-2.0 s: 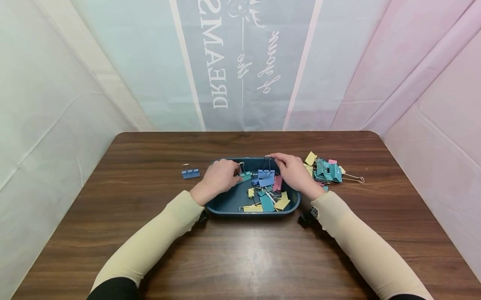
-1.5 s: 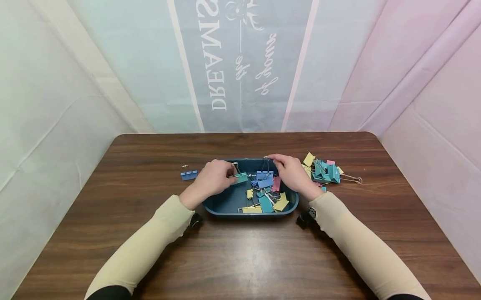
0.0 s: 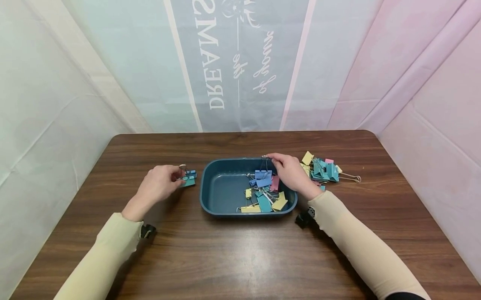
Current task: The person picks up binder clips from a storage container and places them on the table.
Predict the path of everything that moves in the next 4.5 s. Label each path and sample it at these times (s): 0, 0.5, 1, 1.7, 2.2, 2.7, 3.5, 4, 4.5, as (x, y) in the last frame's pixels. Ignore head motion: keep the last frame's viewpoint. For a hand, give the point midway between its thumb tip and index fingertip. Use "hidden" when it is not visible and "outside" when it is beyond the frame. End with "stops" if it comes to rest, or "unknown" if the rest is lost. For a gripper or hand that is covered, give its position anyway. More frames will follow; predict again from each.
left hand: (185, 181) (184, 184) (175, 178) (211, 192) (231, 208) (244, 210) (245, 203) (246, 206) (244, 199)

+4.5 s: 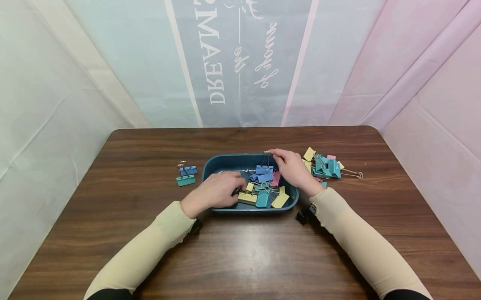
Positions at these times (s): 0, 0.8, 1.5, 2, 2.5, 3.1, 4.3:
large yellow binder clip: (247, 198) (248, 200) (246, 198) (244, 200) (221, 185) (176, 196) (173, 193)
left hand: (245, 196) (250, 203) (248, 202) (243, 202) (219, 189) (173, 199) (172, 190)

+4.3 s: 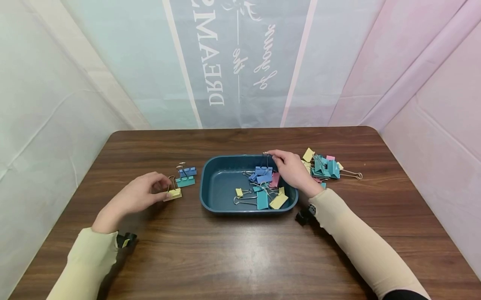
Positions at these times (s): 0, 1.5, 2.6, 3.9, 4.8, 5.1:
small yellow binder clip: (239, 193) (238, 194) (240, 194) (181, 194) (186, 194) (186, 194)
left hand: (171, 192) (245, 194) (243, 195) (183, 198) (186, 196) (194, 191)

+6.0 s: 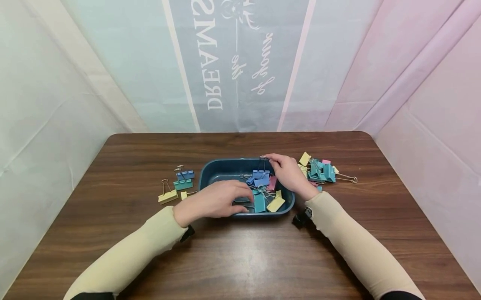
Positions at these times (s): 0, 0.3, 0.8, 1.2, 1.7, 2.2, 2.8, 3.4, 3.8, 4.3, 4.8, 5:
large teal binder clip: (259, 203) (259, 203) (258, 205) (256, 205) (253, 203) (252, 195) (215, 170) (169, 180) stops
left hand: (254, 209) (262, 210) (265, 208) (263, 210) (260, 209) (255, 199) (216, 176) (170, 182) (169, 188) (170, 185) (184, 180) (199, 182)

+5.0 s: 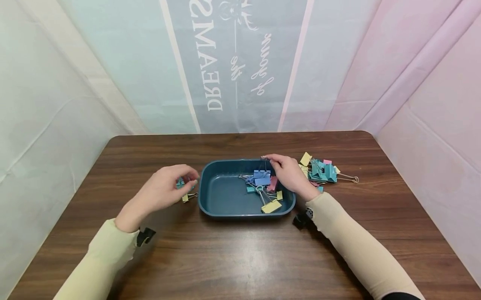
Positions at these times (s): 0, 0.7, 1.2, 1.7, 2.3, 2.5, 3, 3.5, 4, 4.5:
small blue binder clip: (250, 181) (250, 181) (250, 181) (248, 184) (244, 179) (232, 173) (194, 167) (180, 169) (182, 172) (181, 177)
left hand: (198, 183) (246, 184) (255, 182) (254, 186) (248, 181) (236, 175) (198, 170) (183, 171) stops

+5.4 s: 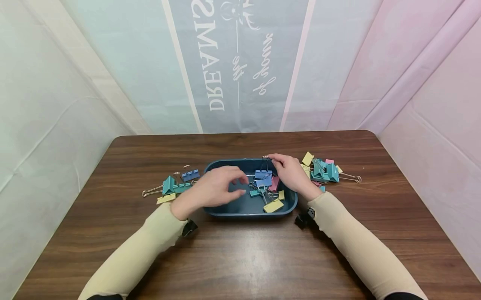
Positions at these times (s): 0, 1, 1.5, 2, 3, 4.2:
large yellow binder clip: (274, 206) (273, 206) (265, 205) (268, 203) (236, 179) (174, 176)
left hand: (249, 190) (279, 210) (271, 210) (275, 208) (243, 182) (178, 179)

